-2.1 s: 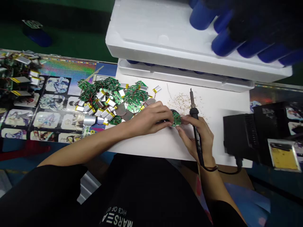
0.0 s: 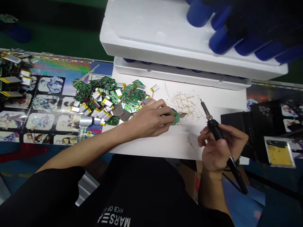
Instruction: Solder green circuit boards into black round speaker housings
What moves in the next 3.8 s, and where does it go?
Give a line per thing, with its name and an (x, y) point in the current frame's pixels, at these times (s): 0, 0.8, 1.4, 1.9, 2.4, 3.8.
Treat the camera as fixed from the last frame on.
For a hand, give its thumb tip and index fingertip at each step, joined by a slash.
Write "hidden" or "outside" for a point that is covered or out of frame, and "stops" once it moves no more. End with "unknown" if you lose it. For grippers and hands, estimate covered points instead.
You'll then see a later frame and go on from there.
black soldering iron: (220, 139) (208, 160) (205, 164) (205, 164) hidden (207, 121)
round black and blue speaker housing: (172, 116) (172, 116) (172, 116) (172, 117) (172, 116) (163, 123)
green circuit board with battery: (176, 118) (176, 118) (176, 118) (176, 118) (176, 118) (169, 124)
left hand: (171, 121)/(170, 123) (172, 121)/(170, 123) (171, 121)/(170, 123) (171, 121)/(170, 123) (171, 121)/(170, 123) (163, 133)/(162, 128)
right hand: (217, 138)/(221, 128) (194, 149)/(197, 146) (190, 149)/(191, 149) (190, 150)/(190, 150) unknown

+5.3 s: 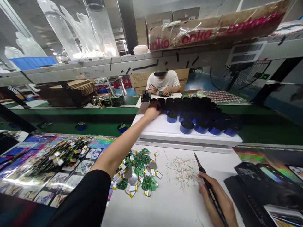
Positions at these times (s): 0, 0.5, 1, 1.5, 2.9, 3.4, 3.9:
black soldering iron: (209, 188) (213, 195) (215, 200) (220, 209) (198, 197) (214, 197) (207, 193)
round black and blue speaker housing: (156, 106) (163, 171) (168, 190) (168, 190) (168, 190) (170, 191) (167, 181)
green circuit board with battery: hidden hidden hidden (142, 151) (176, 185) (193, 185) (187, 184)
left hand: (161, 110)/(161, 106) (156, 178)/(154, 172) (143, 151)/(144, 150) (148, 151)/(146, 149) (177, 180)/(174, 174) (170, 205)/(178, 190) (168, 193)/(173, 174)
right hand: (199, 184)/(199, 173) (202, 189)/(197, 179) (200, 190)/(198, 182) (197, 196)/(202, 188) (173, 195)/(182, 186) (189, 195)/(200, 185) (185, 194)/(194, 184)

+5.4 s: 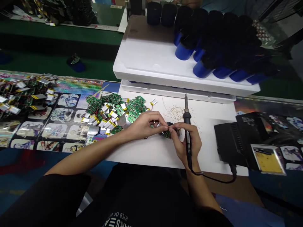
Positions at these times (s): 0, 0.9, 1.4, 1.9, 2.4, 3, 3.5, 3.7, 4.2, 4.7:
black soldering iron: (188, 132) (189, 132) (185, 134) (213, 139) (208, 153) (204, 152) (204, 152) (204, 152) (220, 142) (190, 139)
left hand: (168, 128)/(167, 129) (169, 127)/(166, 129) (168, 130)/(167, 131) (164, 132)/(165, 135) stops
right hand: (170, 129)/(175, 126) (170, 127)/(178, 124) (171, 134)/(172, 129) (212, 142)/(213, 128) (202, 144)/(200, 145) (196, 144)/(194, 144) (196, 144)/(195, 145) (197, 145)/(196, 145) (209, 137)/(224, 132) (173, 139)/(180, 128)

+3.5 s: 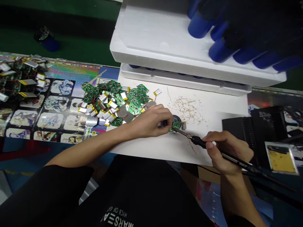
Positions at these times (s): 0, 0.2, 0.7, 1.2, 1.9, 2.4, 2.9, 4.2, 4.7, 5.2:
black soldering iron: (213, 149) (213, 149) (234, 139) (197, 133) (212, 140) (217, 169) (210, 168) (224, 166) (221, 130) (210, 129)
round black and blue speaker housing: (176, 122) (176, 122) (176, 123) (176, 123) (177, 122) (177, 121) (177, 121) (177, 121) (176, 122) (170, 128)
left hand: (169, 126)/(169, 128) (169, 125)/(169, 128) (169, 125)/(169, 128) (169, 125)/(170, 127) (174, 126)/(172, 128) (172, 125)/(171, 127) (173, 126)/(171, 127) (173, 126)/(172, 127) (172, 128)/(172, 128) (166, 137)/(167, 133)
right hand: (204, 140)/(203, 140) (205, 140)/(204, 140) (221, 133)/(240, 128) (178, 133)/(187, 122) (201, 135)/(205, 125) (207, 163)/(210, 158) (197, 156)/(197, 153) (215, 157)/(217, 153) (214, 123)/(214, 118) (201, 119)/(201, 114)

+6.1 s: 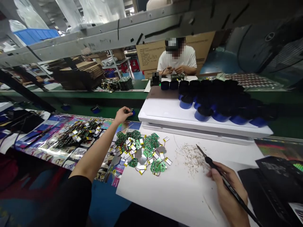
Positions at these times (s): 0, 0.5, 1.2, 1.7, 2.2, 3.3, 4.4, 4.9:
black soldering iron: (222, 178) (217, 176) (224, 188) (234, 204) (206, 175) (216, 182) (194, 175) (198, 167)
round black and blue speaker housing: (131, 113) (126, 117) stops
round black and blue speaker housing: (186, 101) (186, 101) (178, 176) (176, 174) (176, 174) (177, 164) stops
green circuit board with battery: hidden hidden hidden (149, 139) (177, 149) (195, 171) (177, 169) (177, 168)
left hand: (134, 114)/(129, 112) (175, 104)/(175, 100) (175, 187)/(174, 178) (152, 142)/(151, 139) (177, 153)/(169, 148) (183, 174)/(178, 158) (179, 164)/(178, 164) (179, 165)/(178, 166)
right hand: (212, 168)/(213, 162) (208, 170)/(207, 163) (209, 178)/(208, 172) (232, 208)/(219, 186) (181, 170)/(189, 165) (193, 180)/(200, 171) (181, 175)/(180, 167) (181, 162)/(185, 159)

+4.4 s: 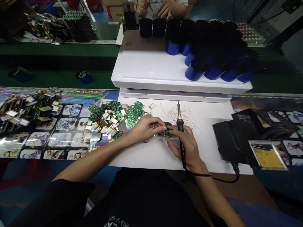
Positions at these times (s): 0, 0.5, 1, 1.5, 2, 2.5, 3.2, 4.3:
black soldering iron: (181, 136) (186, 129) (188, 129) (186, 130) (205, 139) (209, 141) (199, 147) (205, 135)
right hand: (169, 137)/(168, 131) (169, 127)/(174, 124) (170, 127)/(176, 123) (169, 129)/(174, 126) (203, 137)/(198, 126) (202, 136)/(200, 135) (188, 144)/(188, 142) (204, 138)/(205, 122)

